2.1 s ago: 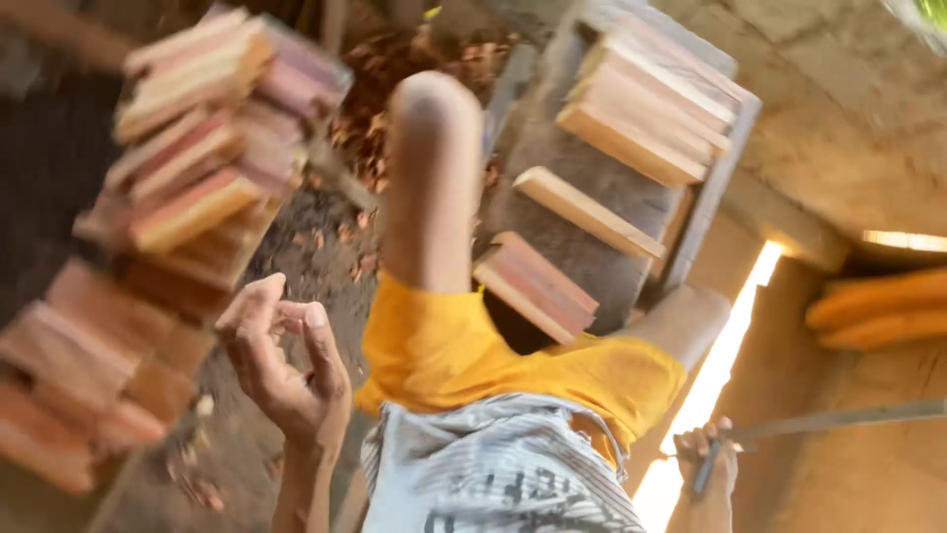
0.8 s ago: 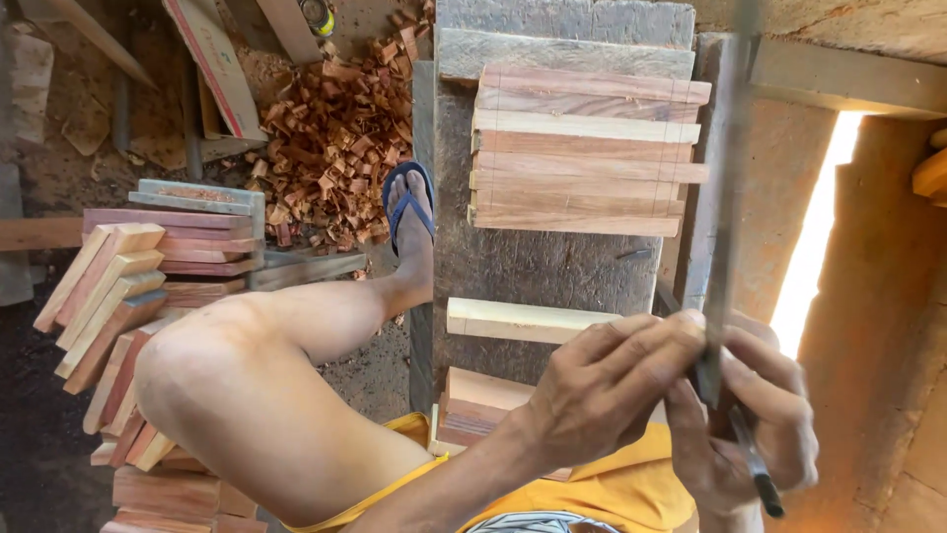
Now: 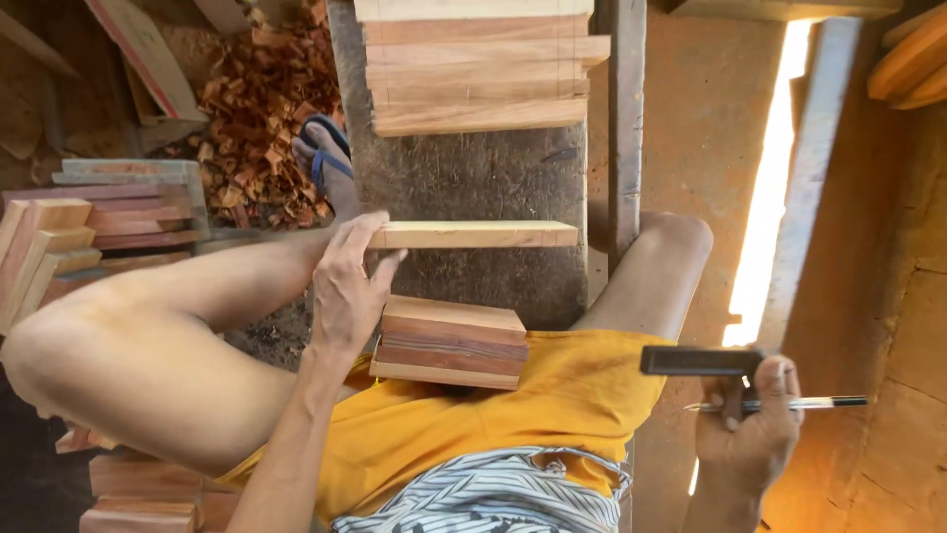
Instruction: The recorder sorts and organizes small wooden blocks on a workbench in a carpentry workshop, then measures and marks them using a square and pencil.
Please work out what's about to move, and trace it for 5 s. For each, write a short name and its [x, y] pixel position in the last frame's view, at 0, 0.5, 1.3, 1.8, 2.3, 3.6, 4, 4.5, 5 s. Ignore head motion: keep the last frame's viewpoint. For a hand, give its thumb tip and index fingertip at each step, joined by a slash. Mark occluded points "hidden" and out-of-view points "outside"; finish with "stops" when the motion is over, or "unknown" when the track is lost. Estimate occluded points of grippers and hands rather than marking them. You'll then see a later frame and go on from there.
steel try square with black handle: [792, 244] [748, 245] [697, 211] [683, 185] [670, 145] [345, 80] [159, 67] [259, 54] [380, 51]
pen with black cap: [781, 404] [767, 398] [730, 355] [721, 334] [709, 302] [552, 328] [579, 220] [511, 208] [529, 208]
long pale wooden slat: [473, 234] [462, 190] [477, 135] [486, 135] stops
left hand: [397, 254]/[378, 206] [387, 215]/[382, 191] [387, 149]/[363, 116] [396, 153]/[367, 119] [397, 150]/[367, 120] [390, 201]/[385, 180] [272, 196]/[256, 172] [310, 209]/[309, 196] [404, 193]/[401, 185]
right hand: [785, 363]/[761, 382] [754, 360]/[738, 360] [717, 322]/[702, 327] [707, 300]/[694, 312] [694, 269]/[683, 281] [509, 276]/[525, 250] [536, 219]/[529, 193] [496, 180]/[510, 134] [511, 184]/[513, 140]

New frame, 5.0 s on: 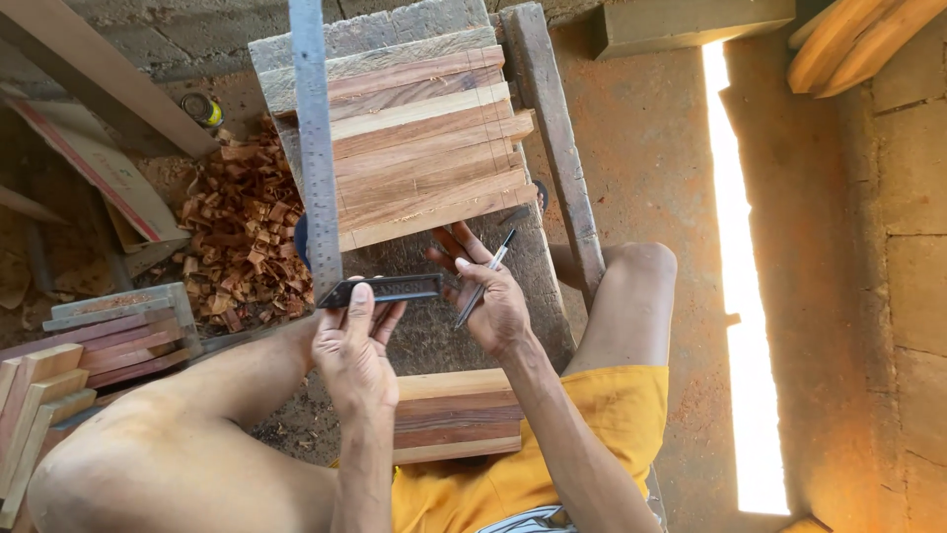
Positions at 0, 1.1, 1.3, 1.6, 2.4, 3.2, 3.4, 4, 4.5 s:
steel try square with black handle: [318, 178] [341, 173] [343, 171] [342, 162] [347, 172] stops
pen with black cap: [485, 278] [497, 273] [551, 245] [568, 206] [567, 201] stops
left hand: [363, 294]/[359, 286] [392, 253]/[398, 245] [391, 252]/[397, 242] [398, 252]/[402, 241] stops
right hand: [463, 261]/[457, 220] [480, 256]/[470, 240] [503, 227]/[531, 195] [519, 213]/[538, 177] [526, 206]/[528, 182] stops

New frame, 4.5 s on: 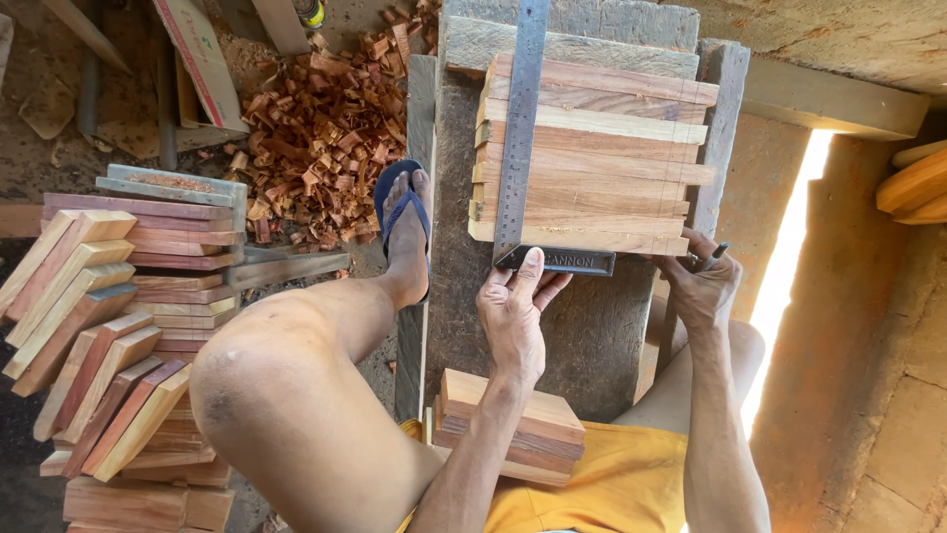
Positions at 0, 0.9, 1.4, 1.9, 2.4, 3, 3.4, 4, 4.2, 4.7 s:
steel try square with black handle: [518, 151] [516, 157] [517, 158] [516, 159] [518, 155] [517, 158] [515, 159] [516, 172] [517, 154] [517, 144]
pen with black cap: [709, 259] [710, 258] [711, 258] [711, 257] [712, 259] [714, 260] [705, 313] [564, 426] [587, 427] [582, 385]
short light tan wooden block: [518, 398] [518, 398] [518, 398] [518, 398] [518, 398] [518, 398] [518, 398] [520, 390] [523, 393] [530, 370]
short dark reddish wooden block: [516, 422] [516, 422] [516, 422] [516, 422] [516, 422] [516, 422] [516, 422] [516, 422] [516, 422] [526, 396]
right hand: [655, 249]/[667, 226] [654, 248]/[666, 228] [655, 247]/[667, 227] [655, 248]/[666, 228] [658, 248]/[669, 226] [660, 248]/[668, 233] [697, 283]/[693, 278] [547, 440]/[543, 391] [557, 426]/[548, 389] [578, 402]/[572, 366]

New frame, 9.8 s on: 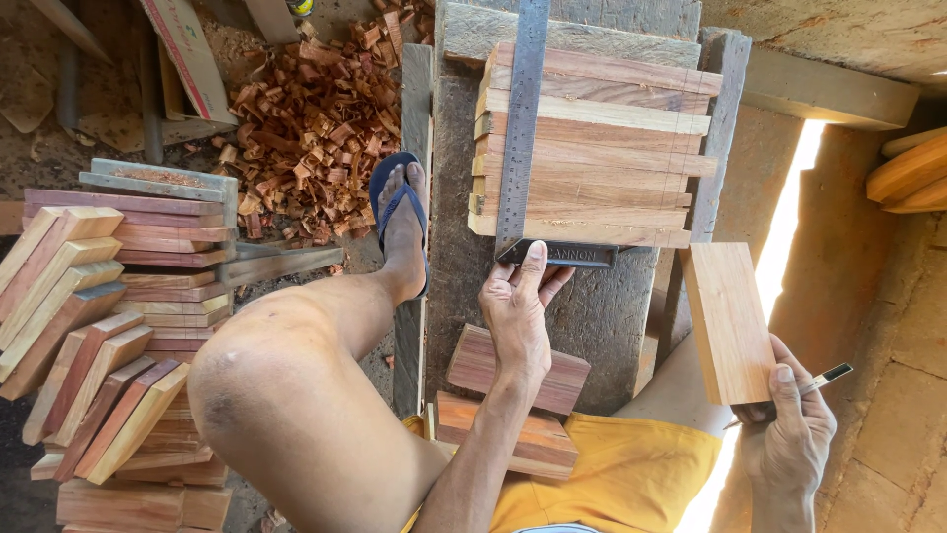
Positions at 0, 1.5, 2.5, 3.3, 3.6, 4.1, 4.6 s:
pen with black cap: [800, 391] [805, 392] [816, 403] [866, 405] [822, 385] [812, 383] [809, 385]
short light tan wooden block: [731, 323] [733, 325] [746, 329] [794, 312] [749, 306] [737, 311] [736, 313]
right hand: [783, 369]/[768, 344] [790, 372]/[776, 348] [802, 381]/[786, 362] [846, 376]/[833, 357] [806, 358]/[794, 338] [793, 357]/[780, 335] [792, 359]/[778, 338]

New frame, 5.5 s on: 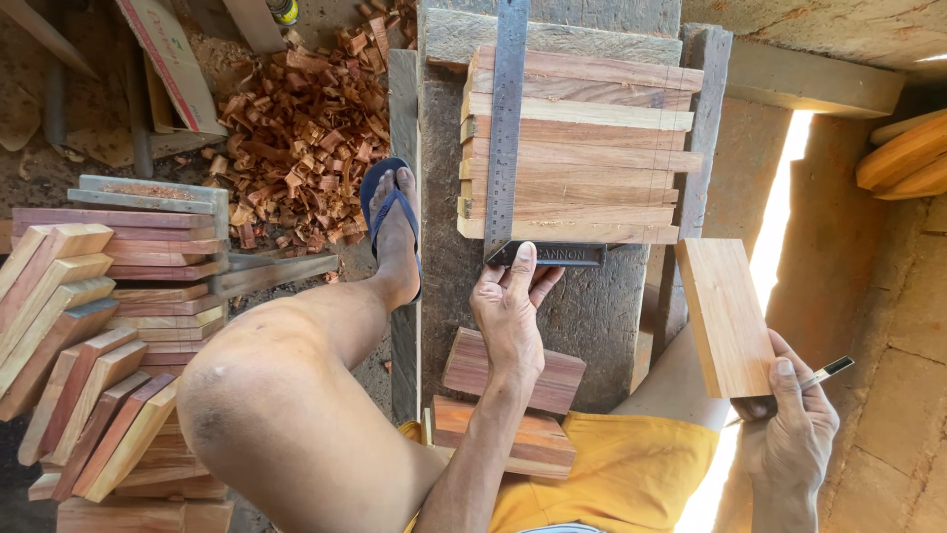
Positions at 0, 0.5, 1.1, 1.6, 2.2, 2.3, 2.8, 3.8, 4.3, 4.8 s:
pen with black cap: [800, 386] [785, 391] [791, 388] [793, 390] [786, 394] [787, 393] [766, 387] [670, 293] stops
short light tan wooden block: [725, 317] [713, 323] [717, 320] [720, 322] [713, 327] [712, 329] [672, 345] [601, 339] stops
right hand: [783, 363]/[770, 342] [767, 368]/[754, 345] [774, 366]/[760, 343] [777, 369]/[763, 345] [769, 371]/[757, 348] [770, 373]/[758, 349] [738, 376]/[723, 355] [650, 261]/[633, 258] [664, 260]/[636, 254] [671, 260]/[657, 268]

